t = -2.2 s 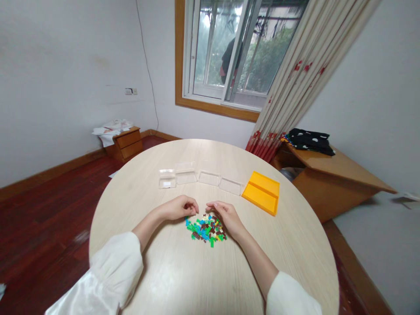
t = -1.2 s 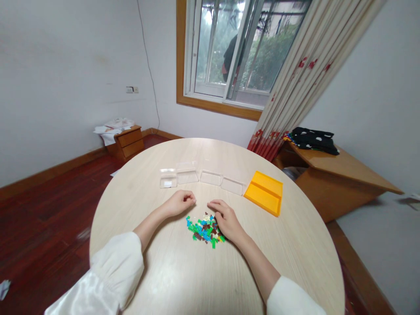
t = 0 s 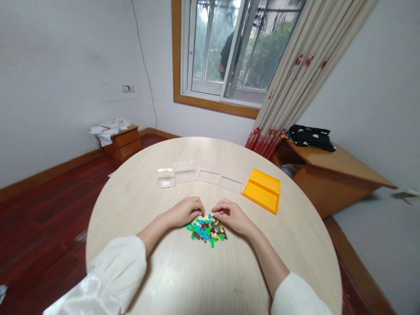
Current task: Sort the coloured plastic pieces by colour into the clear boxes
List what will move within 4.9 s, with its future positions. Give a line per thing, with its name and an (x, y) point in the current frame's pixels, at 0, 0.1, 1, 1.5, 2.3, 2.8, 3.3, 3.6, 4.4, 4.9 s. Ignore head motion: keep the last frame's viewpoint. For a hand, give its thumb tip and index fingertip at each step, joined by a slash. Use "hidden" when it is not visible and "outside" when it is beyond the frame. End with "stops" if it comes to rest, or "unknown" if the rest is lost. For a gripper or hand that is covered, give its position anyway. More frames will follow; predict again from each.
tiny brown plastic piece: hidden hidden hidden hidden (201, 200) (205, 201) (205, 202) (206, 202) (243, 191) (260, 185)
brown plastic brick: hidden hidden hidden hidden (207, 204) (208, 203) (207, 203) (207, 203) (244, 192) (262, 186)
left hand: (203, 213)/(206, 217) (203, 215)/(207, 218) (193, 193)/(186, 198) (198, 194)/(190, 197) (205, 200)/(200, 202) (206, 200)/(205, 198) (207, 204)/(203, 201) (208, 205)/(205, 203) (210, 208)/(206, 205) (194, 187)/(190, 189)
right hand: (214, 215)/(211, 213) (214, 216)/(211, 214) (216, 205)/(215, 206) (216, 204)/(217, 204) (207, 207)/(209, 206) (208, 203)/(209, 204) (207, 205)/(209, 204) (207, 205)/(210, 204) (206, 207)/(206, 204) (263, 187)/(260, 186)

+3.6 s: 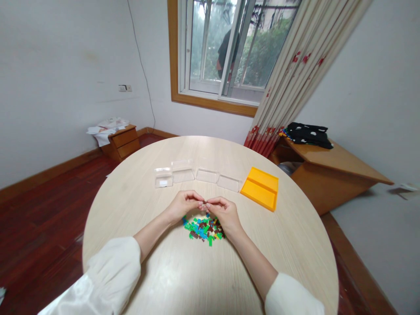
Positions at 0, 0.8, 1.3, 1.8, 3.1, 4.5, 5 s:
tiny brown plastic piece: (203, 201) (241, 189) (258, 184) (249, 184) stops
brown plastic brick: (205, 202) (242, 190) (260, 185) (257, 194) stops
left hand: (206, 204)/(203, 202) (208, 207)/(204, 204) (192, 187)/(188, 188) (200, 198)/(194, 204) (195, 216)/(203, 223) (195, 203)/(202, 204) (195, 203)/(201, 203)
right hand: (205, 204)/(208, 203) (204, 206)/(204, 203) (261, 185)/(258, 184) (221, 204)/(216, 205) (218, 208)/(208, 207) (216, 208)/(206, 206) (214, 209)/(208, 207)

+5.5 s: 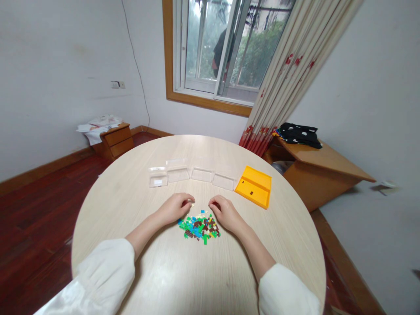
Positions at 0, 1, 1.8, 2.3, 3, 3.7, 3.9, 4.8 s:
white plastic piece: (193, 203) hidden (174, 178) (156, 176) hidden hidden hidden hidden
left hand: (190, 204)/(196, 203) (181, 190)/(180, 195) (170, 174)/(169, 174) (155, 169)/(154, 175) (181, 188)/(178, 188) (171, 176)/(171, 177) (173, 175)/(176, 173) (175, 178)/(177, 176)

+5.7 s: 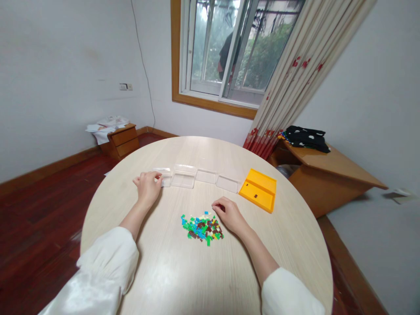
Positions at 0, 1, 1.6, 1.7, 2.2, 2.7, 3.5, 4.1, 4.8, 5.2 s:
small brown plastic piece: hidden (216, 200) (262, 189) (262, 192) (265, 201) stops
blue plastic piece: (206, 213) (206, 213) (206, 213) (206, 213) (206, 213) (206, 213) (180, 180) (178, 181) hidden hidden
left hand: (160, 177)/(162, 177) (161, 185)/(160, 185) (180, 186)/(180, 189) (187, 193)/(186, 196) (200, 205)/(200, 207) (202, 205)/(203, 207) (182, 182)/(183, 181) (176, 179)/(180, 178) (181, 185)/(182, 185) (179, 182)/(180, 183)
right hand: (214, 206)/(212, 209) (217, 201)/(214, 200) (263, 191)/(259, 190) (264, 193)/(261, 191) (228, 198)/(223, 199) (210, 206)/(205, 205) (216, 204)/(210, 204) (213, 210)/(208, 210) (211, 215)/(206, 215) (211, 214)/(209, 216)

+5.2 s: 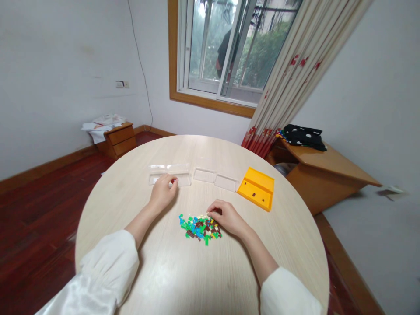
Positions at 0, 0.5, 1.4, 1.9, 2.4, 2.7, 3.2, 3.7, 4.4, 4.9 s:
green plastic piece: hidden hidden hidden hidden (211, 209) (211, 209) (225, 184) (222, 182) stops
white plastic piece: hidden hidden (195, 195) (163, 175) (157, 176) (158, 176) hidden hidden hidden hidden
left hand: (177, 181)/(178, 182) (196, 200)/(196, 202) (193, 195)/(196, 197) (163, 175)/(164, 176) (155, 178)/(158, 177) (155, 177)/(158, 175) (181, 184)/(184, 181) (190, 194)/(192, 192) (197, 214)/(200, 217) (199, 216)/(203, 219)
right hand: (210, 214)/(207, 215) (209, 211)/(207, 211) (212, 215)/(208, 214) (212, 214)/(210, 214) (212, 210)/(211, 212) (212, 210)/(211, 211) (226, 186)/(224, 184) (228, 184)/(227, 179) (213, 212)/(209, 213) (212, 213)/(209, 215)

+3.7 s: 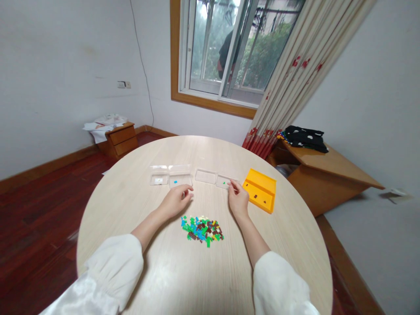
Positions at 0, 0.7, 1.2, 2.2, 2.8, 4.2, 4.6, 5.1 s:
white plastic piece: hidden hidden (201, 217) (157, 175) (157, 178) hidden hidden hidden
white plastic piece: hidden hidden hidden hidden hidden (199, 214) (201, 214) (172, 178)
pale yellow plastic piece: hidden hidden hidden hidden (215, 218) (219, 180) (213, 181) (213, 181)
left hand: (192, 195)/(194, 193) (198, 215)/(202, 219) (201, 218)/(204, 221) (156, 177)/(158, 175) (155, 180)/(157, 178) (195, 210)/(197, 212) (199, 213)/(202, 216) (171, 181)/(174, 181)
right hand: (230, 185)/(228, 180) (215, 214)/(210, 215) (214, 215)/(211, 217) (216, 221)/(212, 221) (215, 219)/(215, 222) (221, 181)/(218, 180) (222, 201)/(219, 201) (212, 214)/(209, 214)

